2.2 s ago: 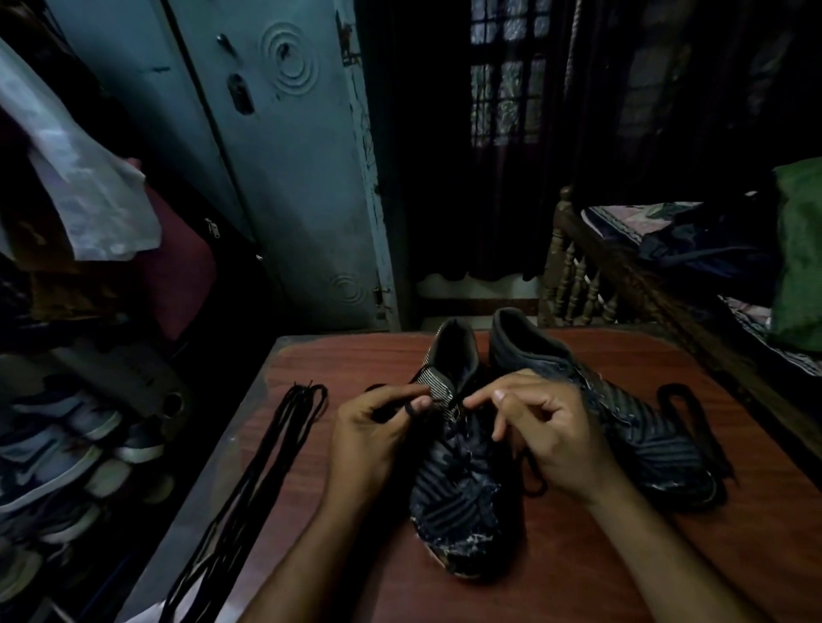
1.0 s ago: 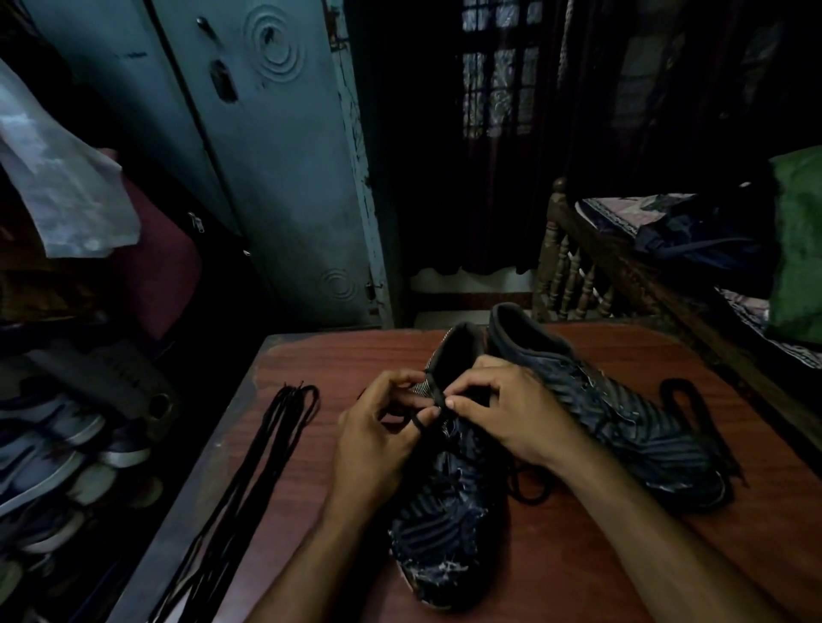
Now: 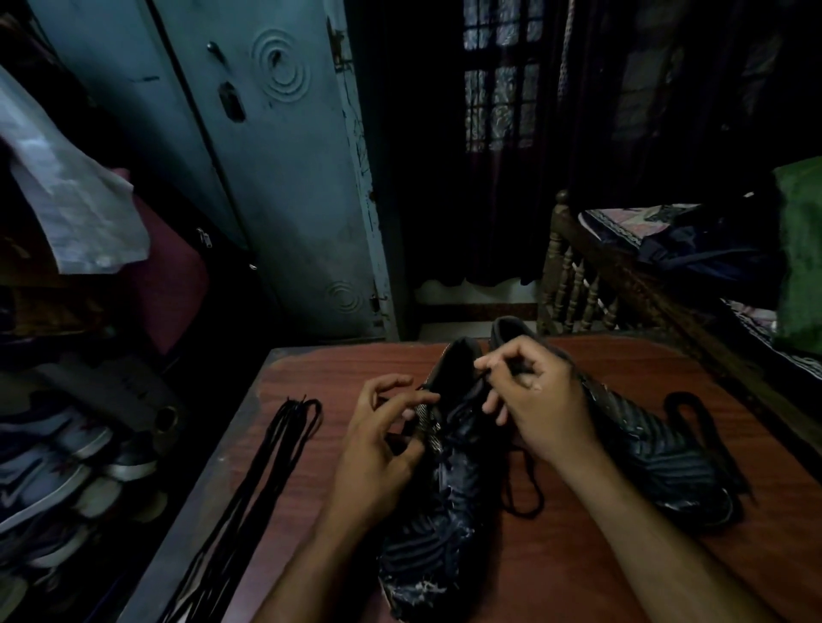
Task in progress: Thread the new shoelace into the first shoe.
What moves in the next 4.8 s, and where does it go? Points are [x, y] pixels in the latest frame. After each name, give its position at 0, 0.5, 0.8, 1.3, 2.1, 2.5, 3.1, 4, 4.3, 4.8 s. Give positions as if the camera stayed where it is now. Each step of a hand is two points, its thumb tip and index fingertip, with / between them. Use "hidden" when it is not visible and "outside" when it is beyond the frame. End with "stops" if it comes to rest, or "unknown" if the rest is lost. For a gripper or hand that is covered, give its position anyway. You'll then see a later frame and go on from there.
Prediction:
dark striped shoe with frayed toe: [447, 488] [450, 489] [448, 490] [448, 489] [453, 493] [454, 494] [452, 493] [456, 498] [446, 494] [456, 507]
black shoelace: [460, 424] [470, 423] [458, 428] [474, 399] [457, 428] [457, 426] [459, 422] [443, 432] [438, 427] [447, 423]
left hand: [418, 433]/[440, 400] [416, 440]/[443, 400] [417, 440]/[444, 398] [423, 436]/[441, 400] [434, 429]/[435, 429] [426, 429]/[427, 428] [441, 436]/[452, 403] [364, 390]/[377, 379] [369, 390]/[382, 390] [422, 422]/[431, 384]
right hand: [493, 362]/[489, 372] [552, 320]/[543, 333] [470, 395]/[490, 401] [577, 309]/[554, 326] [458, 409]/[469, 393] [461, 400]/[475, 392] [481, 372]/[488, 371] [468, 381]/[479, 378] [470, 379]/[476, 377] [448, 377]/[425, 380]

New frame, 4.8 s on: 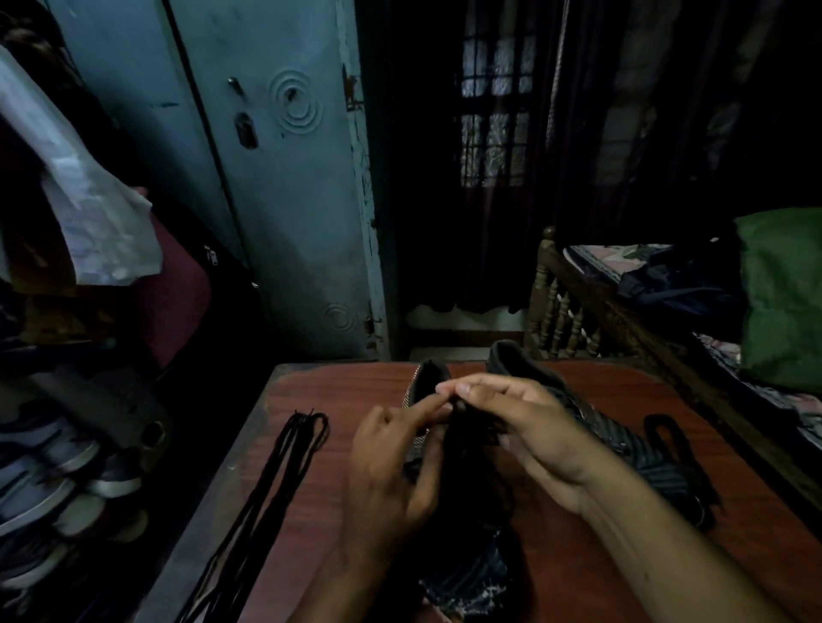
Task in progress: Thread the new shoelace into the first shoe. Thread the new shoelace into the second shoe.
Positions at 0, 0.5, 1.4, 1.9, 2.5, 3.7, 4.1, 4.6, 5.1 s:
dark striped shoe with frayed toe: [462, 511] [455, 494] [457, 499] [457, 495] [463, 497] [472, 497] [456, 491] [490, 469] [609, 537]
dark striped shoe with blue insole: [601, 434] [601, 434] [601, 434] [601, 434] [601, 434] [601, 434] [601, 434] [601, 434] [689, 488]
black shoelace: [459, 430] [450, 385] [458, 382] [454, 445] [451, 460] [451, 459] [442, 453] [449, 458] [457, 465]
left hand: [436, 429]/[445, 395] [416, 418]/[423, 380] [445, 427]/[443, 399] [438, 428]/[449, 431] [431, 420]/[428, 426] [455, 438]/[456, 428] [448, 445]/[436, 397] [514, 443]/[505, 410] [645, 539]/[622, 478]
right hand: [460, 389]/[438, 392] [447, 302]/[433, 312] [455, 317]/[443, 311] [452, 404]/[440, 407] [460, 391]/[450, 381] [442, 401]/[441, 408] [449, 428]/[431, 416] [563, 469]/[555, 454] [638, 579]/[610, 513]

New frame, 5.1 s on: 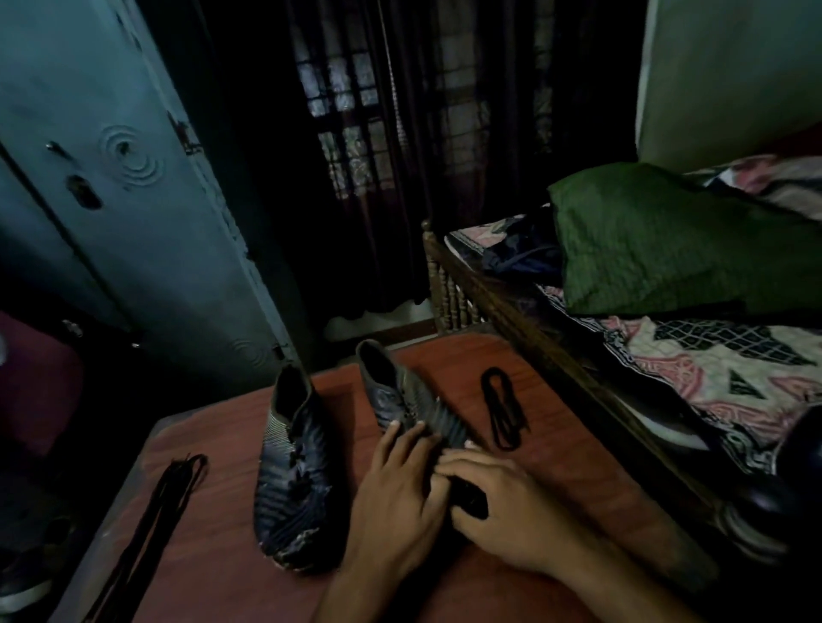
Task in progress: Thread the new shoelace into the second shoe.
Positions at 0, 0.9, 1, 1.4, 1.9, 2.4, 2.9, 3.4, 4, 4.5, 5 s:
dark striped shoe with blue insole: [424, 421] [417, 433] [418, 433] [421, 434] [424, 435] [457, 441] stops
black shoelace: [502, 407] [502, 407] [508, 417] [506, 419] [503, 419] [494, 409] [451, 351] [448, 385] [464, 392] [456, 384] [416, 389]
left hand: [441, 468]/[439, 425] [457, 486]/[438, 448] [456, 487]/[437, 449] [457, 487]/[437, 453] [452, 481]/[436, 448] [493, 399]/[511, 379] [441, 275]/[442, 276] [436, 311]/[426, 335] [459, 377]/[460, 371] [389, 395]/[396, 393] [265, 349]/[263, 339]
right hand: [439, 500]/[423, 457] [541, 435]/[531, 424] [546, 423]/[544, 414] [543, 428]/[541, 424] [550, 439]/[525, 436] [532, 392]/[539, 362] [521, 444]/[515, 426] [525, 441]/[518, 418] [508, 422]/[497, 386] [529, 420]/[523, 389] [534, 441]/[525, 421]

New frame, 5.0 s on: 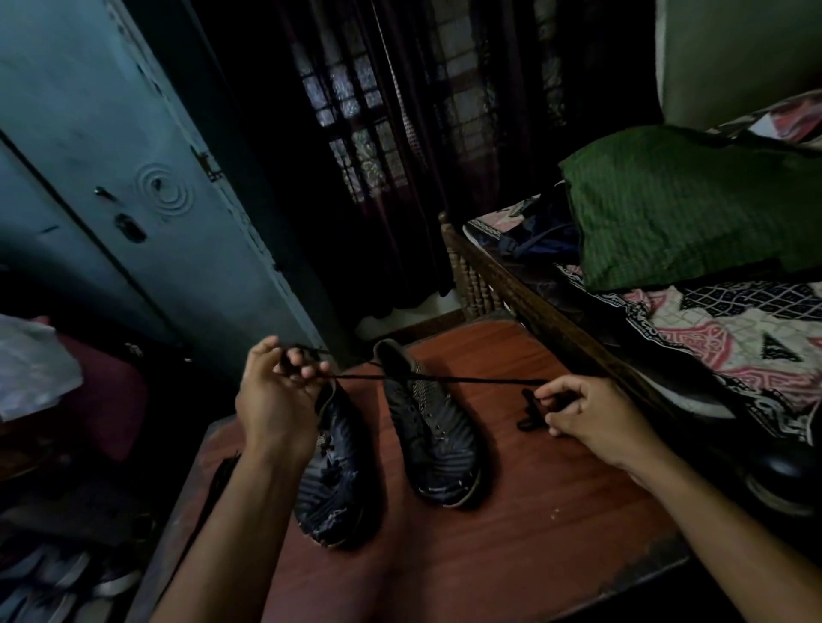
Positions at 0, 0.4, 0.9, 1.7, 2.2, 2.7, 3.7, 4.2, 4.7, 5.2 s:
dark striped shoe with blue insole: [430, 428] [430, 428] [430, 428] [430, 428] [430, 428] [406, 419] [398, 407] [374, 362] [358, 361] [363, 359]
black shoelace: [430, 379] [454, 412] [479, 370] [482, 394] [480, 394] [489, 396] [476, 389] [472, 407] stops
left hand: [286, 354]/[281, 345] [359, 378]/[369, 367] [439, 308]/[447, 281] [485, 424]/[464, 395] [488, 436]/[479, 417] [452, 471]/[436, 434] [459, 442]/[428, 411] [438, 405]/[414, 397] [438, 399]/[413, 386] [425, 397]/[419, 376]
right hand: [547, 421]/[536, 402] [545, 417]/[536, 404] [533, 399]/[535, 381] [494, 428]/[489, 409] [483, 422]/[482, 423] [484, 439]/[475, 436] [458, 400]/[454, 399] [430, 382]/[425, 380] [426, 380]/[422, 379] [428, 378]/[423, 371]

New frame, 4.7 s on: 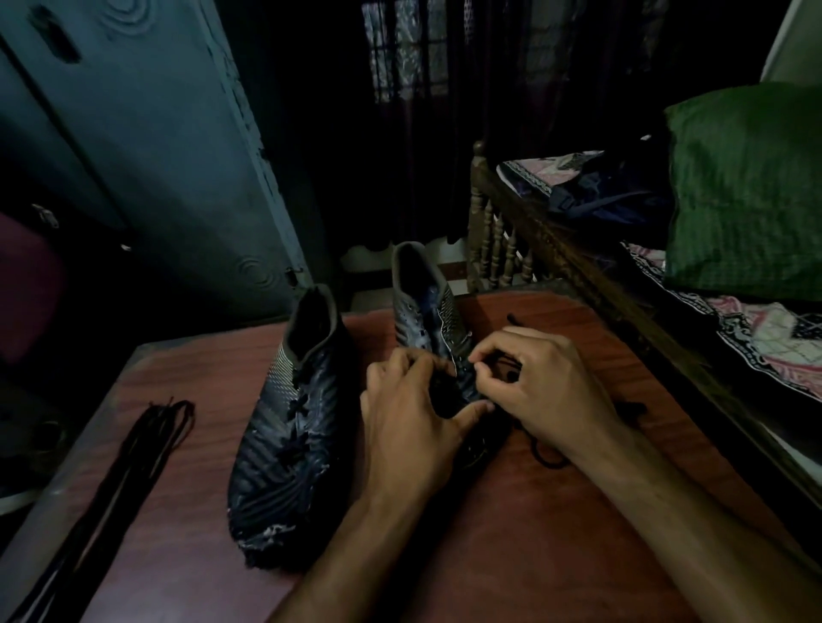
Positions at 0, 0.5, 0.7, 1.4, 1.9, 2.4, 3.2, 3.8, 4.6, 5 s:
dark striped shoe with blue insole: [439, 351] [453, 356] [453, 360] [452, 364] [450, 366] [453, 358] [466, 358] [464, 365] [468, 353] [476, 353]
black shoelace: [533, 417] [537, 419] [540, 418] [539, 414] [539, 418] [488, 378] [510, 359] [503, 362] stops
left hand: [491, 400]/[453, 371] [473, 393]/[467, 359] [458, 393]/[469, 360] [461, 381]/[461, 380] [459, 387]/[452, 355] [461, 392]/[449, 357] [483, 406]/[468, 333] [460, 391]/[458, 360] [452, 382]/[453, 364] [461, 391]/[457, 366]
right hand: [477, 368]/[472, 366] [478, 365]/[475, 354] [479, 367]/[481, 362] [485, 369]/[469, 368] [510, 335]/[491, 333] [465, 382]/[455, 370] [486, 362]/[484, 358] [484, 362]/[473, 359] [473, 369]/[466, 368] [475, 369]/[471, 370]

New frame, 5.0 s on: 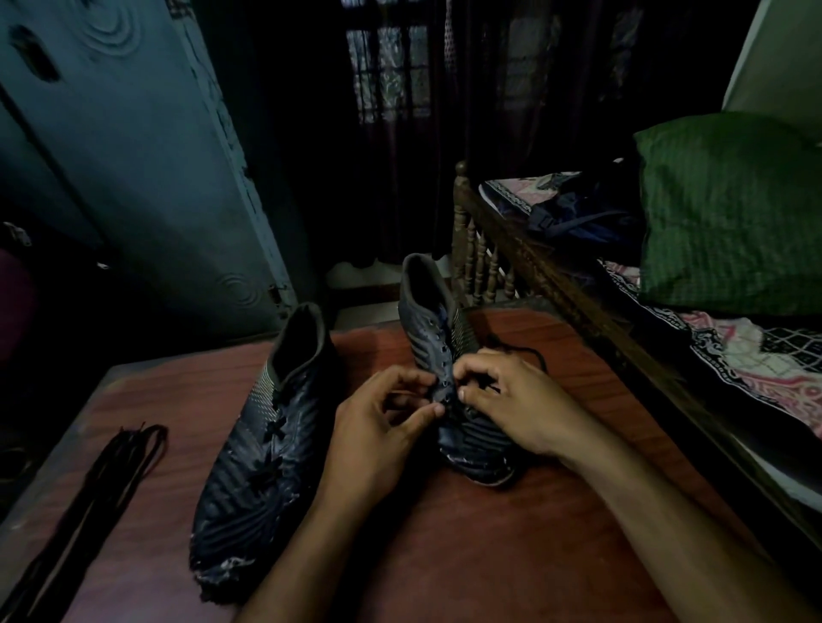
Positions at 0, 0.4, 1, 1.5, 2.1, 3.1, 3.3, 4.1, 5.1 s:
dark striped shoe with blue insole: [453, 372] [454, 372] [453, 372] [451, 373] [455, 374] [471, 472] [480, 568] hidden hidden
black shoelace: [483, 375] [481, 381] [480, 378] [461, 370] [455, 377] hidden hidden hidden hidden
left hand: [442, 410]/[437, 385] [445, 411]/[436, 390] [450, 403]/[453, 388] [429, 383]/[438, 358] [439, 389]/[434, 361] [456, 579]/[449, 466] outside/[459, 521] unknown
right hand: [455, 387]/[451, 389] [453, 394]/[450, 389] [452, 388]/[442, 382] [456, 368]/[435, 351] [445, 394]/[436, 367] unknown

